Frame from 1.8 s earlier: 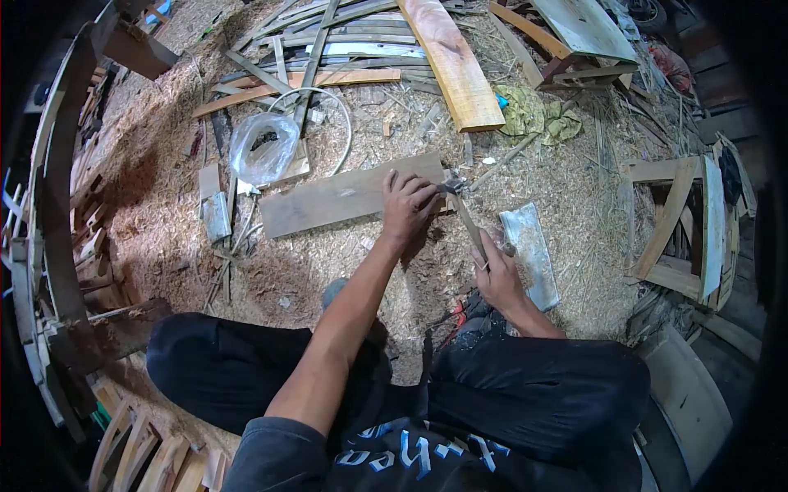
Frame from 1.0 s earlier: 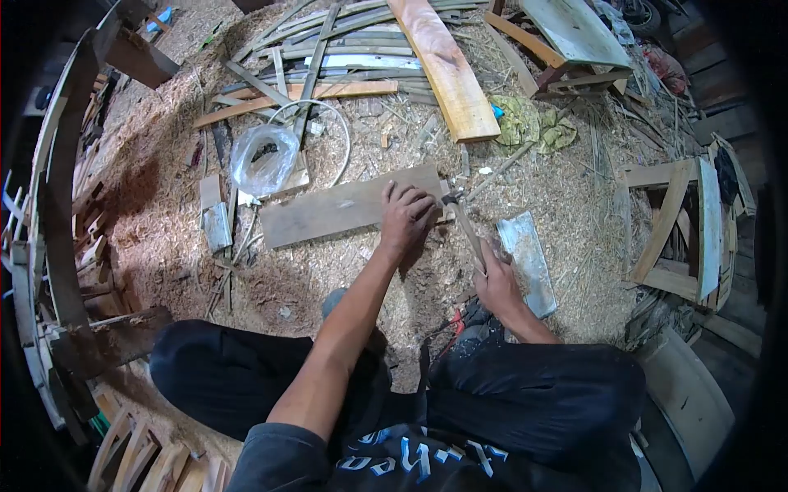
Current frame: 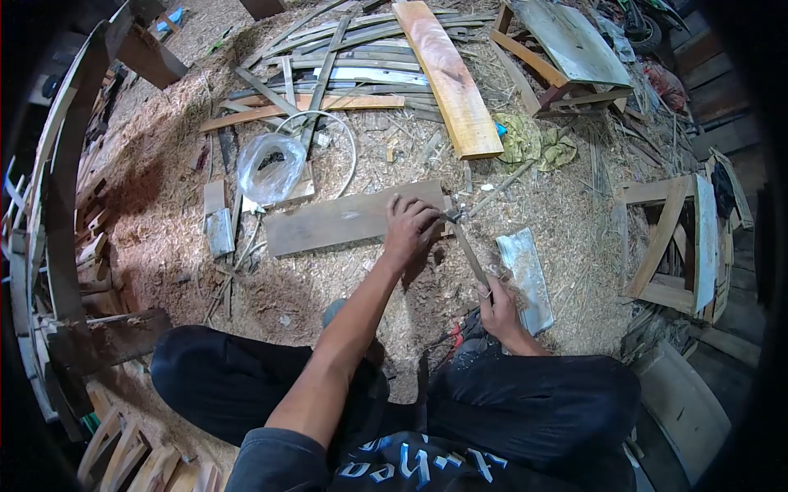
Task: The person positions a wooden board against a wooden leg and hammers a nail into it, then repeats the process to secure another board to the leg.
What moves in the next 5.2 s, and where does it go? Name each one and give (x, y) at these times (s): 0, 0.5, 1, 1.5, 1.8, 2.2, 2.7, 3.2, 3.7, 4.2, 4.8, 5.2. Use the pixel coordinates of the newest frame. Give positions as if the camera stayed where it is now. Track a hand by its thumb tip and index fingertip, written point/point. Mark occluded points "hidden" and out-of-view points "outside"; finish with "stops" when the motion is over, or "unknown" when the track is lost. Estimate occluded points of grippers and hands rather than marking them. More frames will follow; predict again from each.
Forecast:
grey-brown wooden board: (355, 218) (356, 218) (355, 218) (354, 218) (354, 215) (339, 208) (337, 199) (333, 194) (311, 173) (276, 146) (162, 49) (165, 98)
orange wooden leg plank: (448, 77) (448, 77) (448, 77) (448, 77) (448, 77) (448, 77) (443, 77) (435, 79) (436, 61) (473, 5) outside (356, 33)
wooden-handled hammer: (468, 250) (481, 249) (476, 250) (490, 240) (476, 201) (473, 207) (475, 219) stops
left hand: (438, 224)/(437, 214) (437, 225)/(435, 217) (435, 225)/(434, 217) (436, 227)/(425, 193) (429, 227)/(413, 175) (414, 211)/(393, 164) (414, 191)/(390, 149) (412, 183)/(388, 141) (387, 152)/(353, 112) (380, 114)/(342, 71) outside outside
right hand: (483, 284)/(483, 271) (488, 288)/(488, 273) (483, 290)/(485, 272) (487, 280)/(490, 273) (473, 235)/(482, 225) (487, 253)/(492, 228) (449, 125)/(474, 117) (433, 126)/(452, 122) (435, 145)/(463, 127) (433, 80)/(449, 65) outside outside

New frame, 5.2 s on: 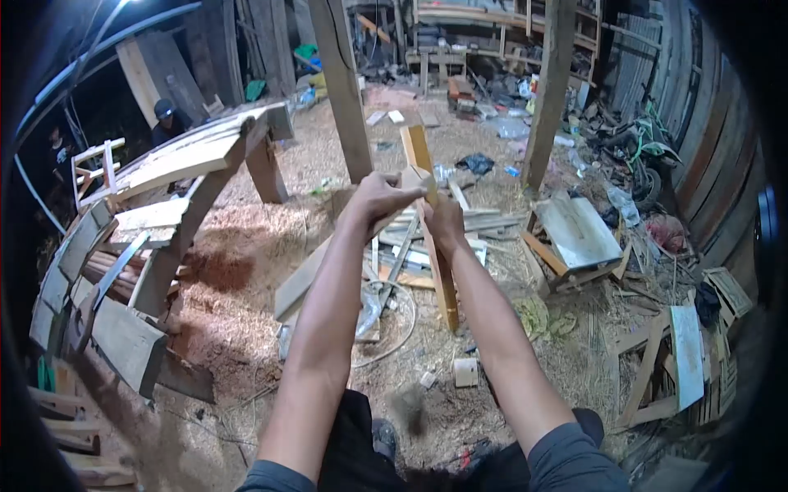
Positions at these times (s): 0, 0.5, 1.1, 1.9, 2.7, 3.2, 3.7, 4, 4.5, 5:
grey-brown wooden board: (335, 246) (368, 183) (341, 175) (352, 156) (357, 148) (362, 146) (365, 142) (367, 144) (373, 148) (387, 150)
orange wooden leg plank: (437, 240) (449, 220) (460, 238) (473, 238) (475, 230) (480, 233) (483, 230) (480, 226) (484, 225) (488, 220)
left hand: (422, 192)/(404, 186) (417, 149)/(397, 131) (454, 165)/(440, 130) (457, 174)/(467, 138) (450, 174)/(465, 131) (459, 178)/(471, 131) (462, 173)/(479, 131) (463, 173)/(469, 138) (476, 176)/(479, 139) (420, 134)/(425, 149)
right hand: (424, 203)/(431, 198) (440, 218)/(451, 203) (446, 248)/(465, 226) (454, 194)/(471, 143) (454, 180)/(471, 140) (460, 179)/(475, 141) (467, 176)/(479, 136) (483, 152)/(484, 143) (494, 156)/(490, 141) (502, 156)/(498, 142)

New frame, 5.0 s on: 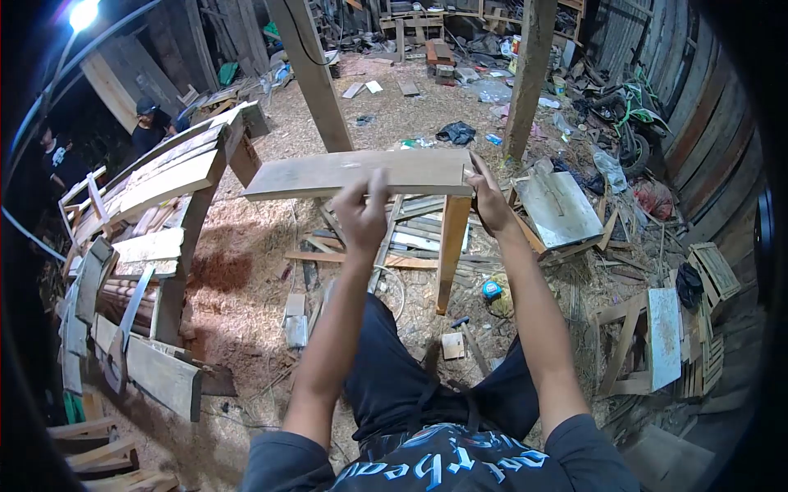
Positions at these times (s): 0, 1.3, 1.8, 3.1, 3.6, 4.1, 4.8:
grey-brown wooden board: (357, 172) (365, 173) (358, 171) (393, 292) (393, 293) (392, 293) (365, 206)
orange wooden leg plank: (452, 244) (458, 246) (451, 251) (437, 366) (437, 366) (444, 367) (445, 290)
wooden-handled hammer: (473, 346) (473, 346) (473, 346) (467, 335) (474, 329) (463, 322) (475, 255)
left hand: (383, 174)/(389, 184) (431, 201)/(452, 152) (424, 189)/(451, 142) (437, 306)/(445, 298) (438, 306)/(439, 295) (434, 306)/(436, 298) (444, 184)/(443, 170)
right hand: (468, 174)/(467, 151) (486, 173)/(472, 153) (461, 173)/(461, 149) (463, 329)/(474, 330) (466, 310)/(481, 314) (447, 310)/(461, 315) (455, 236)/(475, 232)

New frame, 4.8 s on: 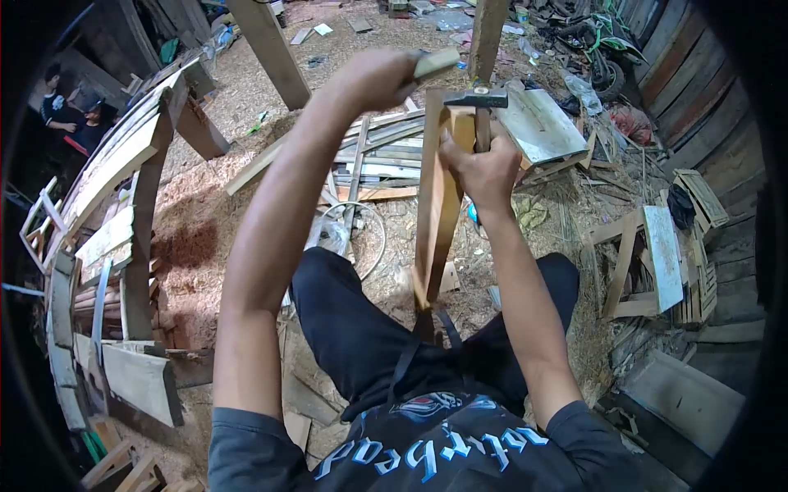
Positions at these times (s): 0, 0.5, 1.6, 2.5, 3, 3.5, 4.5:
grey-brown wooden board: (326, 121) (363, 138) (405, 154) (373, 150) (309, 111) (313, 105) (312, 91)
orange wooden leg plank: (438, 203) (421, 166) (450, 155) (439, 160) (439, 166) (442, 171) (447, 173)
wooden-handled hammer: (481, 135) (447, 151) (492, 120) (480, 148) (478, 144) (479, 149) (486, 133)
left hand: (418, 82)/(415, 69) (389, 90)/(381, 43) (451, 122)/(412, 61) (438, 123)/(410, 56) (410, 128)/(423, 52) (413, 131)/(431, 53) (418, 128)/(450, 59)
right hand: (441, 135)/(464, 132) (429, 129)/(449, 119) (443, 119)/(456, 71) (431, 154)/(438, 102) (431, 161)/(438, 106) (431, 160)/(438, 111) (451, 73)/(447, 81)

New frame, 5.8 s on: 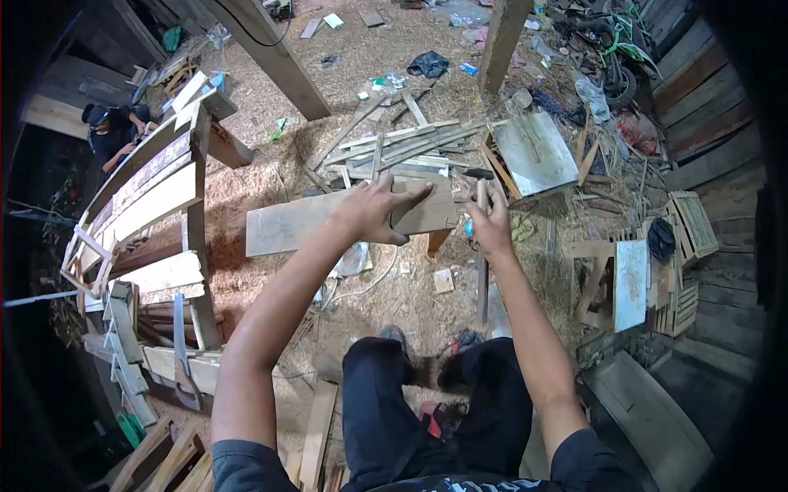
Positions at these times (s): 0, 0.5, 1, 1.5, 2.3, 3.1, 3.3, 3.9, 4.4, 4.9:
grey-brown wooden board: (350, 219) (344, 225) (336, 217) (343, 201) (351, 200) (349, 204) (349, 206) (353, 214) (338, 224) (335, 224)
orange wooden leg plank: (437, 240) (437, 240) (437, 240) (425, 227) (431, 237) (434, 241) (434, 244) stops
wooden-handled hammer: (481, 240) (479, 287) (467, 234) (435, 187) (438, 164) (441, 166) (444, 171) (494, 241) (456, 295) (473, 284)
left hand: (401, 244)/(431, 186) (399, 244)/(428, 188) (383, 239)/(413, 182) (370, 232)/(409, 182) (381, 232)/(423, 181) (385, 235)/(428, 187) (387, 241)/(432, 190) (399, 254)/(442, 198) (383, 255)/(423, 199) (380, 253)/(418, 197)
right hand: (474, 200)/(478, 189) (465, 287)/(465, 281) (432, 248)/(458, 237) (407, 235)/(437, 184) (432, 241)/(438, 162) (436, 243)/(441, 175) (441, 246)/(444, 178) (481, 277)/(490, 255) (455, 348)/(468, 324) (458, 347)/(473, 316)

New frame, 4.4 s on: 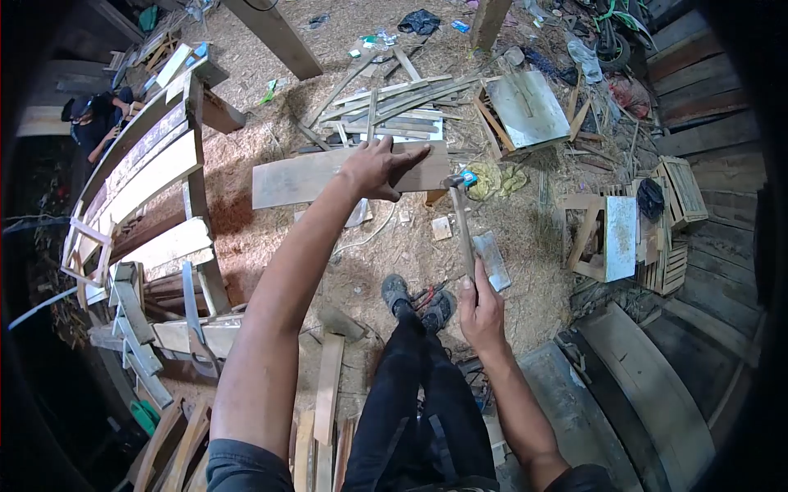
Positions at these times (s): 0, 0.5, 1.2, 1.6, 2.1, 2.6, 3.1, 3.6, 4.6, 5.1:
grey-brown wooden board: (350, 173) (346, 175) (342, 176) (341, 180) (347, 179) (346, 170) (359, 161) (353, 160) (397, 145) (373, 159)
orange wooden leg plank: (435, 197) (435, 197) (435, 197) (435, 197) (435, 197) (426, 190) (423, 185) (429, 189) hidden hidden
wooden-handled hammer: (465, 234) (482, 222) (463, 221) (474, 210) (486, 166) (456, 159) (453, 131) (445, 128) (490, 165) (473, 154)
left hand: (393, 201)/(430, 148) (389, 199)/(425, 147) (389, 200)/(424, 145) (385, 203)/(419, 148) (389, 198)/(424, 146) (378, 193)/(409, 140) (391, 184)/(420, 131) (387, 187)/(421, 135) (435, 176)/(442, 186) (419, 184)/(422, 184)
right hand: (467, 282)/(476, 260) (471, 279)/(483, 251) (471, 269)/(482, 243) (474, 266)/(485, 239) (461, 189)/(458, 182) (437, 163)/(432, 157) (437, 135)/(427, 138) (430, 139)/(427, 147) (472, 165)/(468, 166) (452, 167)/(448, 168)

